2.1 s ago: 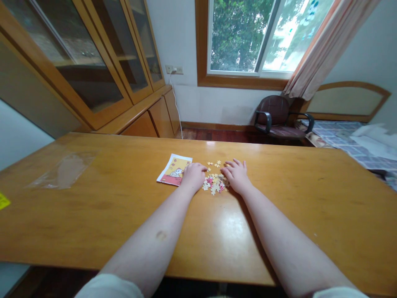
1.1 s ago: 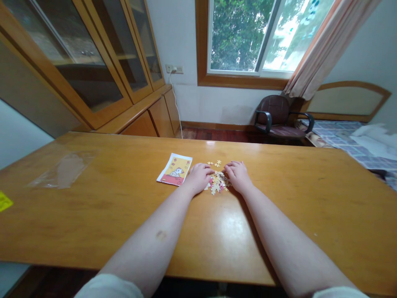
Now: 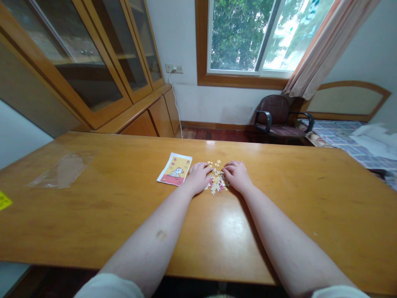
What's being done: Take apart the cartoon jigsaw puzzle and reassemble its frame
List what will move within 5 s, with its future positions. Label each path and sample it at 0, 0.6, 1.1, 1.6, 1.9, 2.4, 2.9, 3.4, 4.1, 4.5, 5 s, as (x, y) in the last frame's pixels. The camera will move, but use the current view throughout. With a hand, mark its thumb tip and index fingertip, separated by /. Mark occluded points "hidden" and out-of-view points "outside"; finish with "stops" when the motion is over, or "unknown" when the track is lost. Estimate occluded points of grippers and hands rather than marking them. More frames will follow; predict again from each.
left hand: (209, 175)/(214, 170) (211, 176)/(217, 173) (208, 173)/(212, 166) (207, 171)/(210, 169) (206, 171)/(207, 170) (203, 169)/(203, 170) (204, 171)/(209, 168) (210, 175)/(214, 173) stops
right hand: (223, 170)/(222, 172) (223, 172)/(223, 175) (221, 174)/(222, 174) (224, 169)/(225, 171) (228, 169)/(225, 170) (231, 169)/(226, 171) (223, 171)/(218, 169) (221, 172)/(218, 172) (220, 174)/(217, 172) (218, 176)/(215, 172) (227, 173)/(221, 176)

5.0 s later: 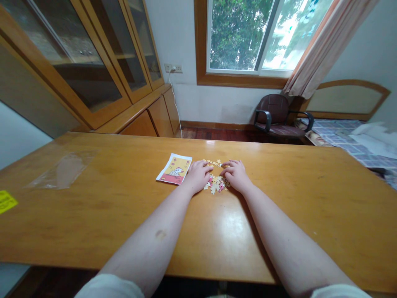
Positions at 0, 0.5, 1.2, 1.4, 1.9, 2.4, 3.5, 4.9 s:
left hand: (208, 173)/(213, 170) (200, 170)/(207, 172) (211, 177)/(215, 175) (212, 174)/(214, 171) (212, 171)/(215, 172) (213, 176)/(214, 171) (199, 169)/(199, 167) (208, 169)/(209, 170)
right hand: (227, 173)/(220, 176) (230, 169)/(225, 169) (228, 169)/(222, 168) (229, 169)/(223, 168) (219, 173)/(217, 173) (225, 167)/(226, 171) (219, 174)/(221, 175) (223, 168)/(220, 174)

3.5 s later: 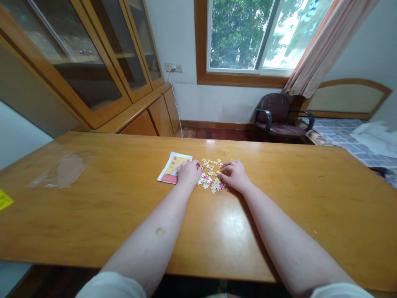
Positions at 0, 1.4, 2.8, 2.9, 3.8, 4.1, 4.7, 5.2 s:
left hand: (199, 168)/(200, 167) (208, 168)/(209, 170) (195, 160)/(196, 161) (194, 160)/(196, 161) (211, 169)/(213, 169) (207, 166)/(209, 167) (205, 164)/(207, 165) (214, 175)/(218, 174)
right hand: (219, 173)/(221, 174) (223, 167)/(220, 173) (223, 170)/(222, 172) (221, 172)/(219, 175) (225, 166)/(224, 170) (234, 165)/(234, 169) (228, 167)/(226, 170) (231, 162)/(230, 171)

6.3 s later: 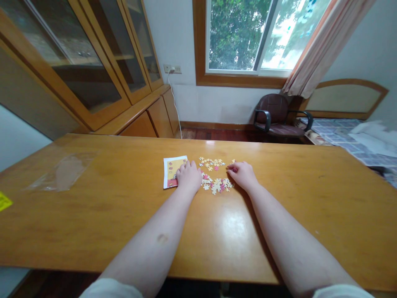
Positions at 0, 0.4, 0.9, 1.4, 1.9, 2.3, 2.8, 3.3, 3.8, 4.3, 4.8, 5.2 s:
red and white jigsaw piece: hidden hidden hidden hidden hidden hidden hidden hidden hidden (224, 186) (228, 175) (227, 174)
left hand: (198, 169)/(194, 165) (195, 167)/(187, 161) (197, 166)/(184, 159) (207, 169)/(212, 168) stops
right hand: (228, 171)/(227, 170) (230, 169)/(228, 167) (233, 167)/(229, 167) (237, 161)/(233, 166) (241, 158)/(236, 167) (234, 185)/(233, 181) (235, 182)/(235, 182) (231, 186)/(232, 185) (237, 180)/(238, 181) (225, 190)/(220, 182) (230, 177)/(228, 174) (231, 176)/(228, 176)

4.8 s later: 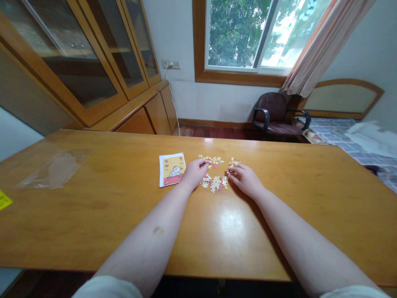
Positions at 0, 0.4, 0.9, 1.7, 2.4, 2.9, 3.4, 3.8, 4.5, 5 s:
left hand: (207, 166)/(211, 165) (207, 166)/(210, 165) (215, 176)/(218, 169) (212, 170)/(211, 163) (211, 168)/(210, 163) (212, 171)/(213, 165) (213, 173)/(215, 166) (217, 177)/(218, 171) (215, 174)/(216, 168) (215, 174)/(215, 167)

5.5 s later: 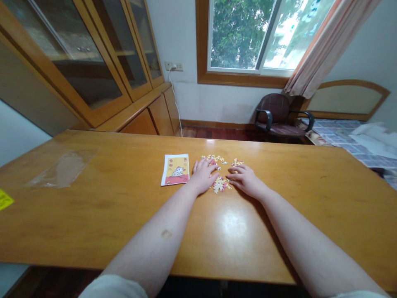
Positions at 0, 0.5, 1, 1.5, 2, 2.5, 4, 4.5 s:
left hand: (218, 174)/(218, 167) (217, 175)/(221, 174) (217, 178)/(223, 178) (218, 184)/(225, 183) (215, 179)/(222, 181) (215, 179)/(221, 182) (217, 178)/(221, 171) (212, 175)/(218, 168)
right hand: (230, 181)/(226, 178) (230, 179)/(229, 177) (232, 179)/(232, 179) (233, 181)/(234, 185) (232, 181)/(228, 180) (232, 185)/(226, 184) (230, 179)/(228, 172) (227, 185)/(221, 179)

